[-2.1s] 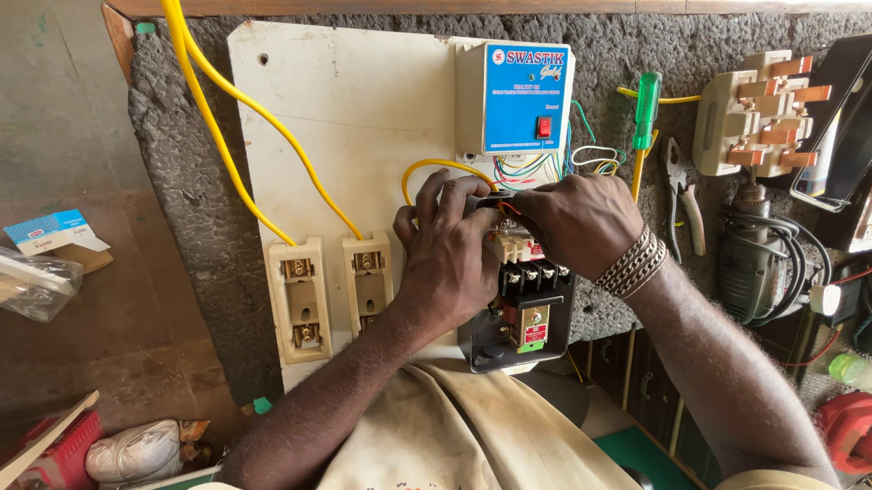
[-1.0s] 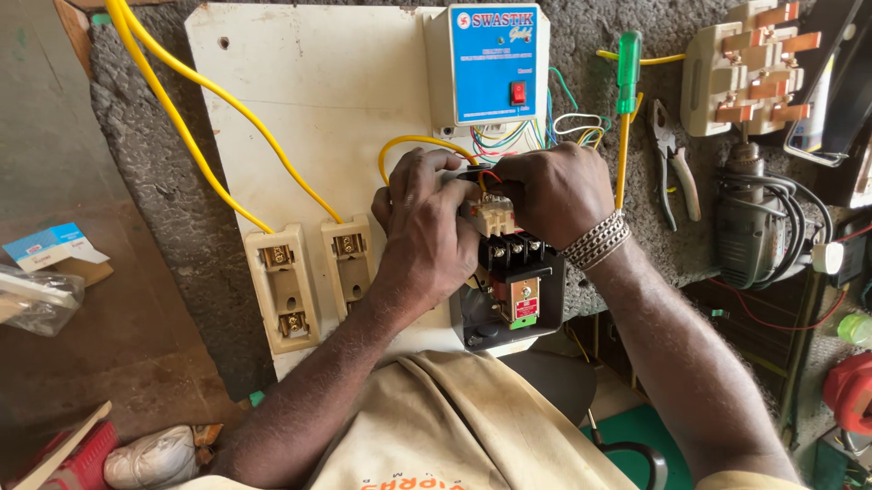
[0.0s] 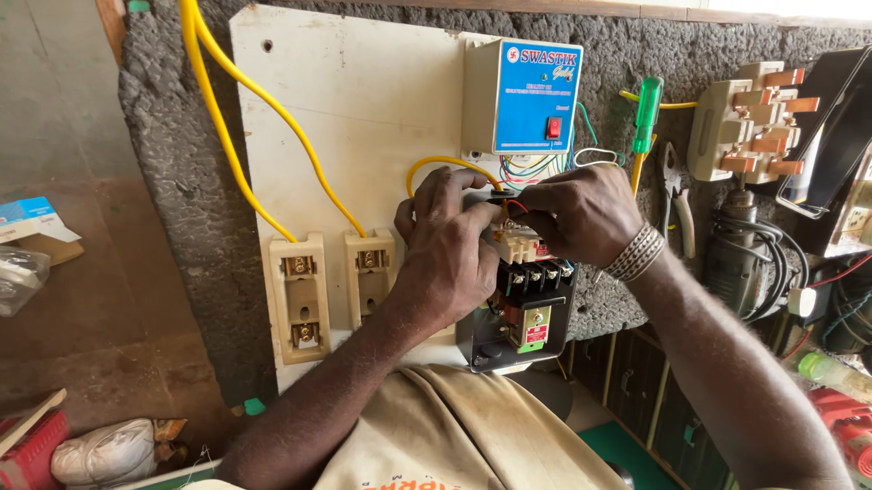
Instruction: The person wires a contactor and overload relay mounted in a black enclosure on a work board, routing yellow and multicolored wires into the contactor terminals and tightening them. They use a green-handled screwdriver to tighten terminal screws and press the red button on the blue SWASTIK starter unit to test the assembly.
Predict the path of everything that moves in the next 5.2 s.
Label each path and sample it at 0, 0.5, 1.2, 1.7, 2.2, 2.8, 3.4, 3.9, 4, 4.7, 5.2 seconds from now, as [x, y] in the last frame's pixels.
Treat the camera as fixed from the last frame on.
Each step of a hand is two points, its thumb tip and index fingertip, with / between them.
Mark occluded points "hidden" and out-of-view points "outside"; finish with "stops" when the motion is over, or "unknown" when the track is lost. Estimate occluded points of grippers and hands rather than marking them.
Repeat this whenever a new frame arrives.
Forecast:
short yellow wire: [431, 159] [433, 164] [429, 159] [431, 156] [448, 153] [452, 152] [458, 149] [452, 150] stops
thin red wire: [514, 203] [516, 208] [514, 208] [520, 206] [526, 205] [529, 206] [533, 205] [527, 206] stops
left hand: [479, 249]/[493, 218] [474, 256]/[491, 227] [476, 255]/[491, 226] [494, 247]/[498, 214] [496, 241]/[511, 213] [492, 240]/[511, 213] [488, 244]/[515, 209] [488, 244]/[517, 206] [491, 245]/[519, 203] [488, 250]/[519, 210] [485, 246]/[513, 215]
right hand: [525, 215]/[525, 209] [522, 225]/[513, 212] [521, 210]/[519, 211] [527, 211]/[525, 206] [542, 207]/[541, 200] [541, 208]/[543, 201] [544, 208]/[537, 200] [545, 207]/[530, 204] [544, 206]/[530, 204] [555, 205]/[520, 204] [545, 206]/[531, 197]

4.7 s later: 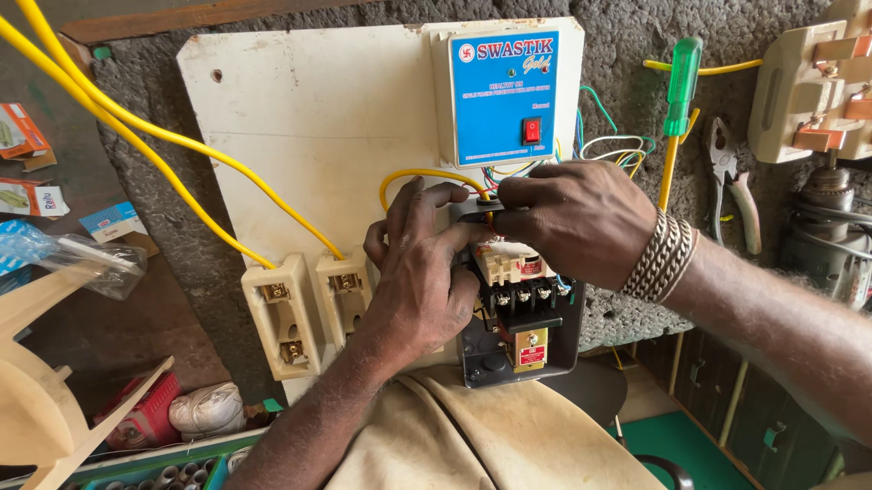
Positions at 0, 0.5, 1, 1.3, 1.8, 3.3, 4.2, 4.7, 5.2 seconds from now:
green-handled screwdriver with yellow shaft: [669, 165] [669, 165] [669, 165] [669, 165] [669, 165] [670, 165] [677, 169] [869, 395] [606, 423]
short yellow wire: [405, 173] [402, 173] [397, 184] [413, 186] [392, 187] [399, 177] hidden hidden hidden
thin red wire: [495, 225] [489, 227] [492, 237] [488, 236] [493, 235] hidden [551, 190] hidden hidden
left hand: [451, 280]/[486, 233] [448, 276]/[479, 240] [451, 254]/[462, 230] [435, 242]/[439, 217] [450, 254]/[455, 236] [501, 229]/[482, 231] [510, 234]/[503, 239] [468, 241]/[452, 252] [448, 239]/[429, 247]
right hand: [524, 230]/[483, 230] [513, 230]/[496, 221] [513, 244]/[497, 232] [512, 228]/[494, 231] [506, 243]/[496, 230] [657, 123]/[701, 88] [663, 128]/[707, 100] outside [631, 463]/outside

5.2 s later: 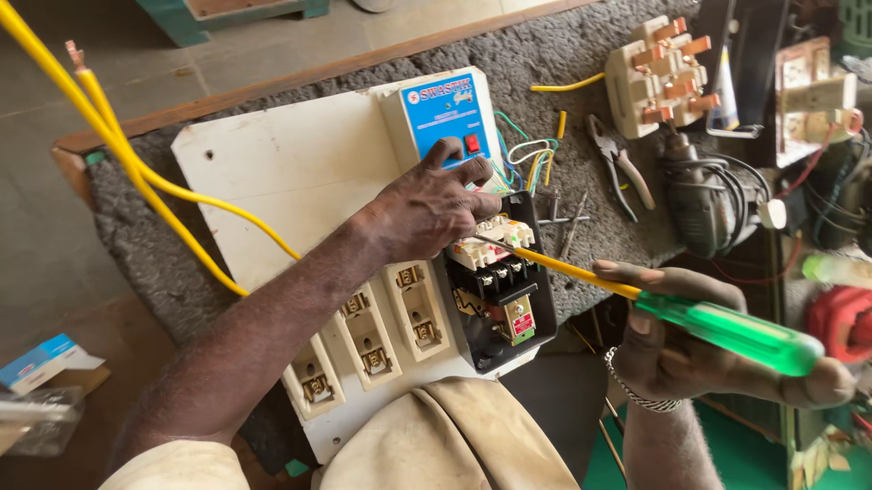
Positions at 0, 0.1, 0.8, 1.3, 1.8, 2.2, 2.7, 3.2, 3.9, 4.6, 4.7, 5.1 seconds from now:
green-handled screwdriver with yellow shaft: [620, 289] [610, 290] [599, 288] [597, 290] [583, 277] [590, 283] [584, 286] [546, 285] [561, 282] [552, 273] [510, 277] [525, 267]
left hand: [455, 226]/[441, 238] [462, 225]/[447, 235] [458, 234]/[437, 239] [460, 230]/[442, 235] [461, 232]/[438, 236] [457, 230]/[439, 238] [458, 225]/[430, 236] [437, 231]/[421, 250] [434, 227]/[427, 242] [423, 222]/[431, 227] stops
right hand: [645, 299]/[715, 283] [636, 309]/[654, 281] [634, 304]/[651, 275] [630, 306]/[643, 276] [654, 341]/[706, 282] [669, 318]/[792, 292] [651, 294]/[759, 314] [627, 328]/[582, 278] [652, 340]/[600, 293] [629, 324]/[576, 281] [552, 300]/[509, 270] [597, 309]/[551, 255]

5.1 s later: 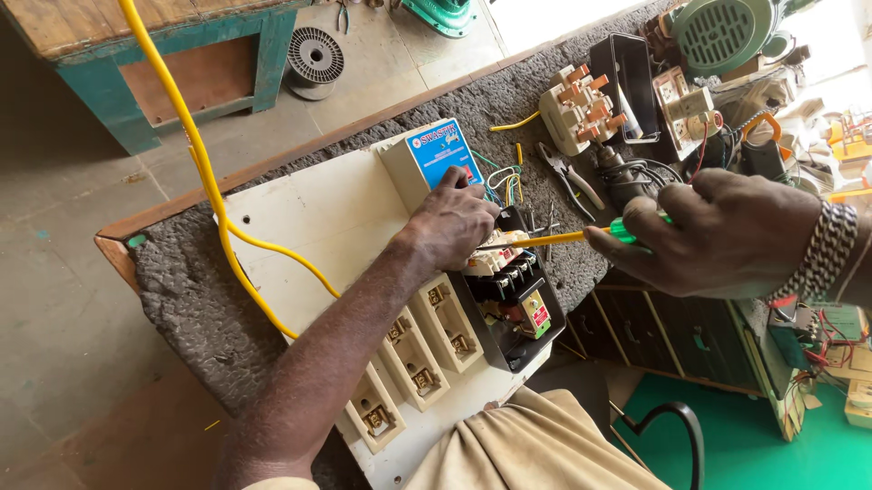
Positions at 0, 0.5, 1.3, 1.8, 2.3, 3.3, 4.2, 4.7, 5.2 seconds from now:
green-handled screwdriver with yellow shaft: [580, 235] [598, 242] [586, 248] [583, 245] [609, 186] [568, 181] stops
short yellow wire: hidden [388, 234] [392, 229] hidden hidden [596, 164] hidden hidden [599, 190]
thin red wire: hidden hidden hidden hidden hidden [512, 203] [493, 202] [480, 205] [477, 197]
left hand: [460, 238]/[468, 242] [467, 232]/[473, 241] [462, 232]/[469, 238] [460, 233]/[466, 243] [486, 233]/[484, 249] [478, 215]/[496, 218] [481, 210]/[482, 211] [485, 228]/[468, 228] [480, 213]/[470, 220]
right hand: [644, 252]/[594, 223] [600, 235]/[602, 238] [663, 265]/[599, 240] [617, 261]/[588, 245] [651, 220]/[642, 190] [534, 213]/[520, 205] [526, 209]/[526, 201] [541, 210]/[535, 206] [549, 245]/[531, 215]

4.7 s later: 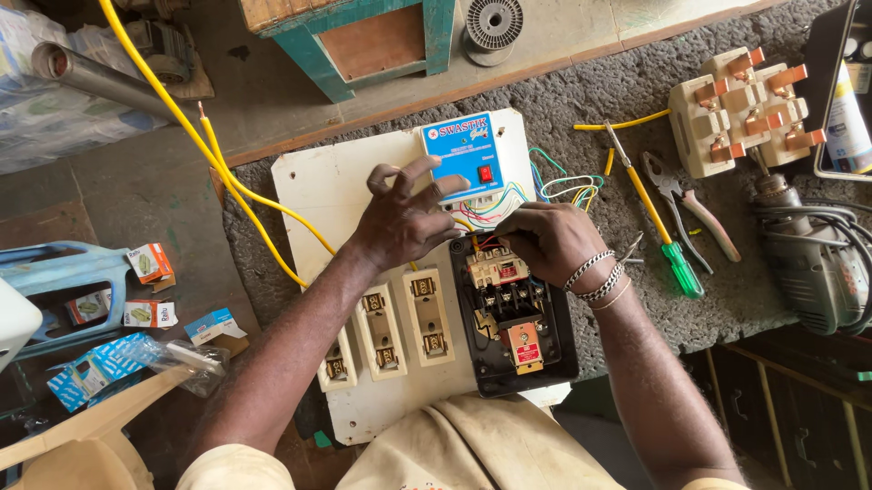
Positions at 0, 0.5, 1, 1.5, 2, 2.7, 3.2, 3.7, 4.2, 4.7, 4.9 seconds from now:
short yellow wire: hidden [438, 242] [438, 242] [438, 242] [438, 242] [395, 241] [398, 264] [401, 265] [413, 257] [438, 238] [440, 235]
thin red wire: [466, 215] [462, 206] [445, 208] [424, 197] [420, 194] [420, 204] [420, 204] [417, 215] [436, 215] stops
left hand: [459, 241]/[436, 236] [456, 224]/[438, 229] [444, 216]/[419, 225] [419, 212]/[402, 214] [410, 211]/[392, 207] [403, 232]/[415, 224] [400, 241]/[400, 248] [393, 230]/[398, 241] [387, 280]/[393, 271] [427, 235]/[424, 241] [441, 242]/[437, 237]
right hand: [506, 240]/[504, 233] [488, 282]/[489, 243] [478, 297]/[488, 246] [483, 287]/[493, 245] [487, 280]/[488, 247] [448, 277]/[424, 234] [445, 282]/[431, 250] [445, 296]/[456, 279] [503, 237]/[478, 220] [508, 280]/[485, 206] [516, 281]/[495, 188]

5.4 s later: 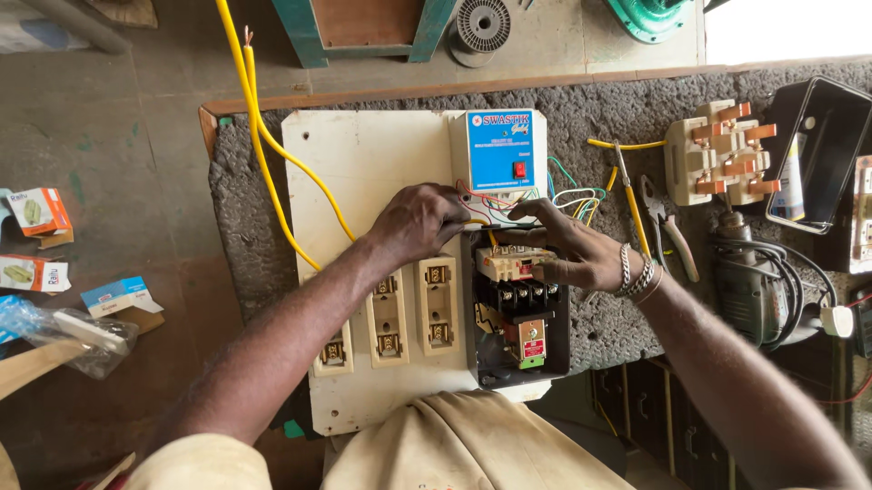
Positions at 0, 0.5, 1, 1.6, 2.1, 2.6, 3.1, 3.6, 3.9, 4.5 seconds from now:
short yellow wire: [469, 222] [471, 221] [476, 225] [474, 223] [456, 221] [436, 227] stops
long yellow wire: [278, 150] [278, 150] [278, 150] [278, 150] [278, 150] [322, 159] [446, 218] [444, 201] [437, 194] [404, 192]
left hand: [463, 228]/[464, 226] [463, 230]/[467, 225] [468, 224]/[482, 222] [461, 219]/[479, 218] [473, 234]/[488, 212] [345, 187]/[330, 152] [509, 220]/[512, 224] [500, 203]/[491, 200] [486, 199]/[485, 193] [455, 201]/[449, 198]
right hand: [539, 272]/[518, 202] [541, 267]/[519, 191] [523, 278]/[512, 236] [531, 284]/[515, 231] [521, 271]/[524, 212] [518, 271]/[514, 240] [614, 234]/[578, 209] [534, 219]/[535, 214] [529, 223]/[525, 199] [522, 267]/[516, 241]

